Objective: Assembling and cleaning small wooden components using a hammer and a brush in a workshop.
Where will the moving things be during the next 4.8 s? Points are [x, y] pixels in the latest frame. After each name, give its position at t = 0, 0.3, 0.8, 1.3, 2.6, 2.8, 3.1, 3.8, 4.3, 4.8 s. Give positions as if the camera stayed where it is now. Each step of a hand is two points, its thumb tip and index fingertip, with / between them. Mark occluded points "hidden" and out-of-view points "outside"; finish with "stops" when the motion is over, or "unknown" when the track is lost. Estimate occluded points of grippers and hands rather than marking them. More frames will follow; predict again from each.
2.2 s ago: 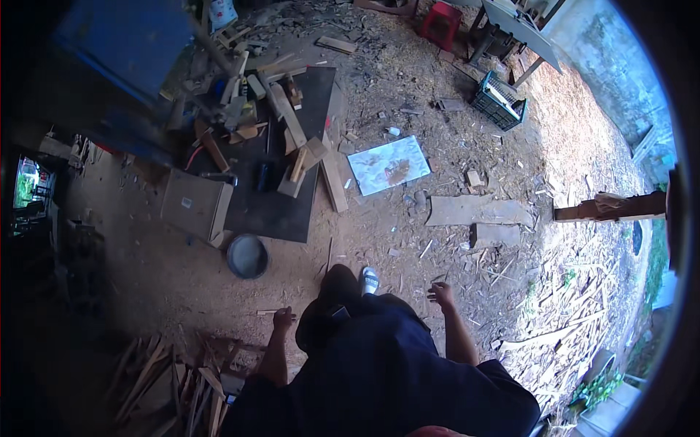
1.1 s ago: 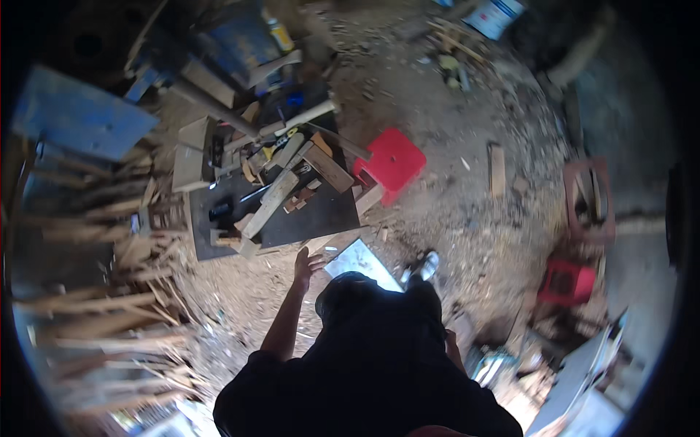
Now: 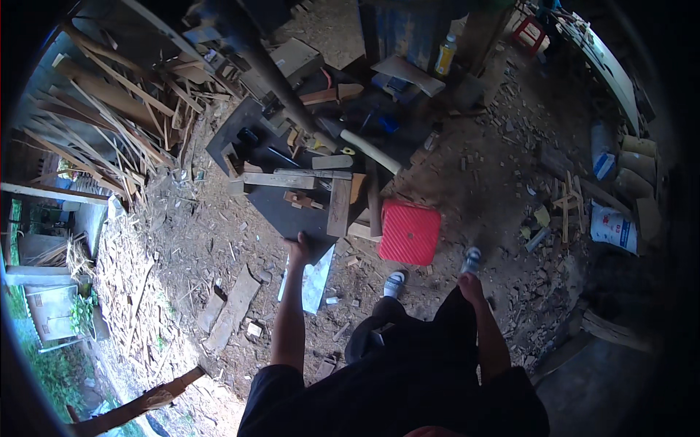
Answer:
red plastic stool: [409, 233] [409, 233] [408, 234] [413, 252] [424, 274] [431, 278] [427, 268] [424, 241] [417, 237] [420, 230]
left hand: [301, 230]/[278, 236] [296, 237]/[285, 243] [296, 256]/[291, 263] [301, 253]/[306, 260] [299, 256]/[304, 264] [299, 256]/[304, 263] [301, 255]/[305, 262] [300, 252]/[305, 258] stops
right hand: [460, 278]/[461, 278] [452, 250]/[454, 246] [428, 223]/[429, 205] [431, 236]/[433, 231] [448, 247]/[454, 255] [458, 255]/[462, 263] [432, 237]/[432, 230] [415, 250]/[417, 245] [417, 251]/[419, 248] [409, 246]/[412, 242]

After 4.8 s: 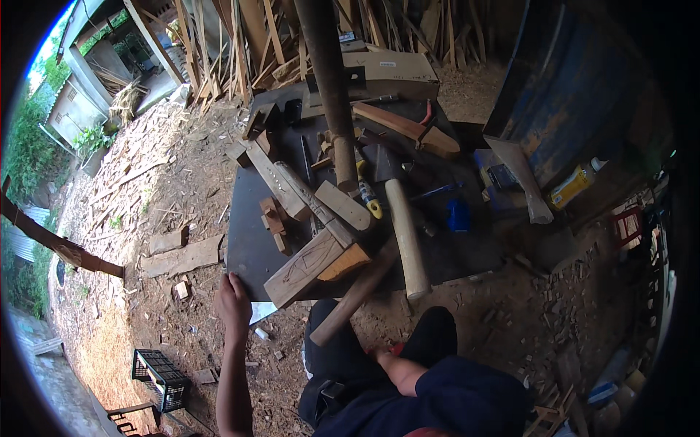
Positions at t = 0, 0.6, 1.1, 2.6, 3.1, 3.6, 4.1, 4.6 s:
red plastic stool: [394, 351] [382, 361] [382, 361] [378, 373] [402, 350] [408, 363] [400, 387] [397, 384]
left hand: [234, 273]/[238, 282] [271, 203]/[245, 180] [352, 151]/[328, 124] [232, 261]/[224, 251] [242, 260]/[227, 252] [251, 268]/[227, 258] [256, 267]/[227, 261] [259, 274]/[225, 256]
right hand: [370, 357]/[375, 355] [417, 321]/[418, 321] [437, 337]/[435, 338] [387, 345]/[394, 339] [398, 305]/[403, 294] [384, 356]/[389, 335] [384, 388]/[388, 376] [379, 375]/[385, 365]

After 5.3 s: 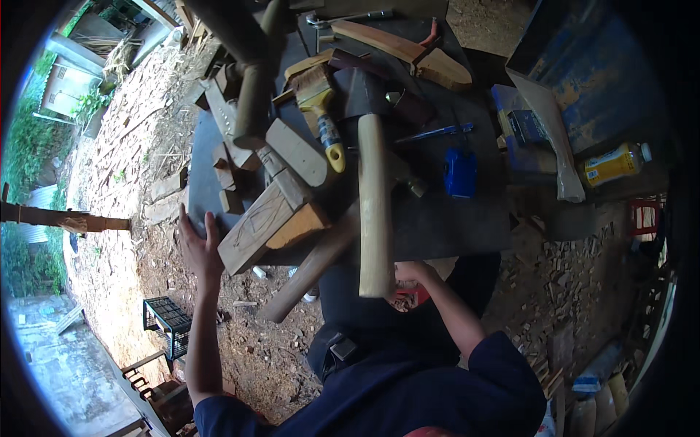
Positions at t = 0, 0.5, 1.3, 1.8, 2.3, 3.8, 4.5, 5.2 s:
red plastic stool: [409, 295] [401, 316] stops
claw hammer with light wooden handle: [374, 191] [374, 191] [374, 191] [374, 191] [374, 191] [505, 244] [513, 290] [517, 281]
claw hammer with dark wooden handle: [325, 251] [325, 251] [325, 251] [325, 251] [325, 251] [325, 251] [340, 233] [192, 241]
small blue plastic box: [460, 173] [460, 173] [460, 173] [460, 173] [454, 119] [458, 114] stops
left hand: [209, 213]/[182, 204] [213, 206]/[187, 201] [208, 207]/[192, 201] [208, 211]/[193, 203] [207, 214]/[190, 205] [313, 295]/[294, 272] [315, 277]/[299, 256] [218, 305]/[198, 292]
right hand: [391, 275]/[398, 268] [473, 226]/[476, 216] [459, 201]/[492, 169] [457, 198]/[484, 160] [453, 141]/[466, 102] [484, 308]/[478, 250] [493, 310]/[492, 291] [507, 292]/[502, 276]

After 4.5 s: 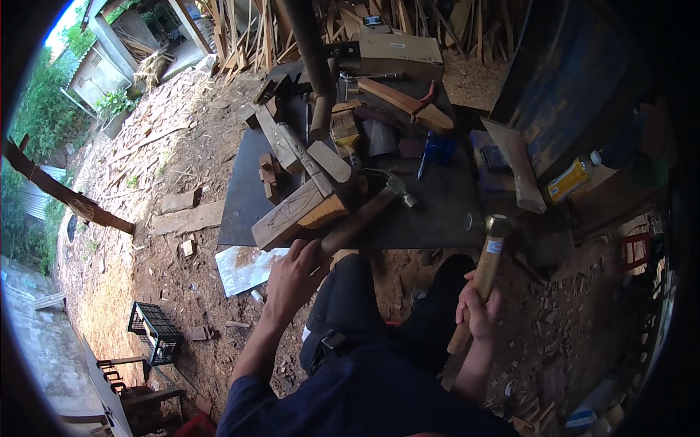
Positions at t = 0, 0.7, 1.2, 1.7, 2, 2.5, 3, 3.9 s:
claw hammer with light wooden handle: [486, 273] [490, 271] [492, 284] [484, 280] [479, 282] [477, 291] [477, 291] [503, 290]
claw hammer with dark wooden handle: [352, 225] [238, 212] [234, 185] [246, 193] [249, 201] stops
gun-shaped wooden assembly: [307, 169] [307, 169] [307, 169] [307, 169] [307, 168] [293, 160] [166, 177] [316, 253]
left hand: [328, 261]/[318, 241] [241, 274]/[227, 259] [233, 212]/[225, 218] [247, 224]/[237, 218] [284, 226]/[274, 203] [293, 212]/[276, 181] [172, 248]/[176, 223] [245, 358]/[246, 323]
right hand: [470, 288]/[469, 277] [482, 279]/[478, 271] [483, 288]/[478, 280] [478, 285]/[473, 277] [474, 286]/[469, 278] [470, 295]/[466, 286] [468, 295]/[465, 286] [494, 295]/[489, 286]

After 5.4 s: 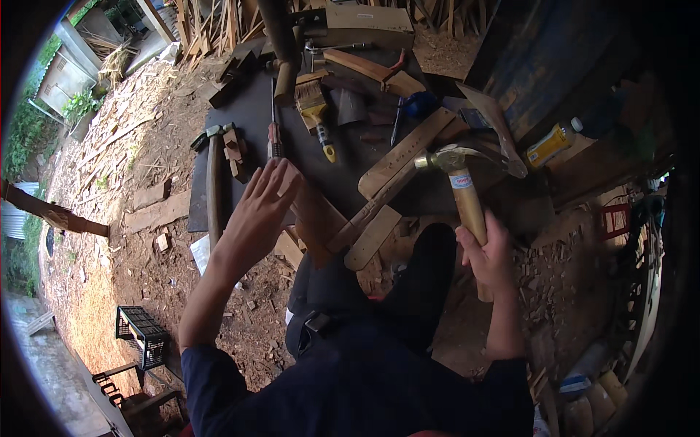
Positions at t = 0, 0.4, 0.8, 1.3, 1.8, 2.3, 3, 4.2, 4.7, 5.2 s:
claw hammer with light wooden handle: [467, 205] [487, 153] [469, 147] [434, 183] [506, 202] [516, 211] [498, 164] [460, 173] [441, 188] [441, 141]
gun-shaped wooden assembly: [377, 205] [380, 188] [380, 187] [380, 186] [386, 182] [387, 199] hidden hidden [386, 190] [362, 200]
left hand: [289, 207]/[311, 173] [378, 245]/[371, 194] [373, 243]/[366, 195] [368, 248]/[364, 189] [376, 237]/[368, 164] [354, 246]/[369, 175] unknown
right hand: [458, 229]/[466, 231] [469, 185]/[480, 160] [459, 183]/[469, 157] [442, 205]/[451, 178] [496, 216]/[499, 207] [506, 228]/[507, 219] [479, 192]/[486, 171] [456, 201]/[466, 180] [448, 210]/[457, 194] [439, 146]/[426, 145]

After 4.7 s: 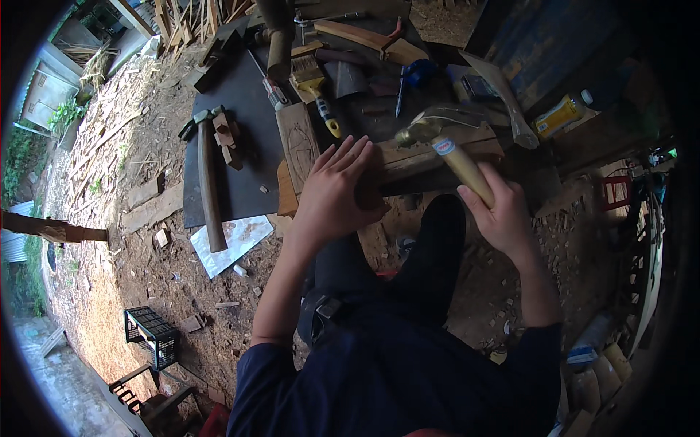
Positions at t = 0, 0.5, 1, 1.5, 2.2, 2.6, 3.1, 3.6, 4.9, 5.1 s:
claw hammer with light wooden handle: [457, 162] [456, 111] [424, 109] [427, 108] [434, 108] [517, 158] [512, 198] [519, 188] [562, 135] [536, 120]
gun-shaped wooden assembly: [394, 164] [368, 178] [359, 181] [356, 185] [357, 179] [361, 178] [367, 182] [388, 147] [372, 101] [372, 100]
left hand: [379, 207]/[374, 141] [366, 229]/[335, 143] [347, 231]/[312, 160] [310, 208]/[300, 179] [307, 201]/[319, 170] [304, 198]/[314, 177] [314, 212]/[316, 190] [339, 175]/[314, 100] [356, 119]/[328, 93] [351, 117]/[326, 92]
right hand: [467, 186]/[475, 167] [456, 116]/[439, 115] [423, 108]/[414, 111] [424, 109]/[413, 111] [439, 102]/[421, 103] [521, 170]/[497, 153] [517, 208]/[502, 191] [526, 197]/[509, 175] [576, 128]/[559, 95] [536, 126]/[525, 100]

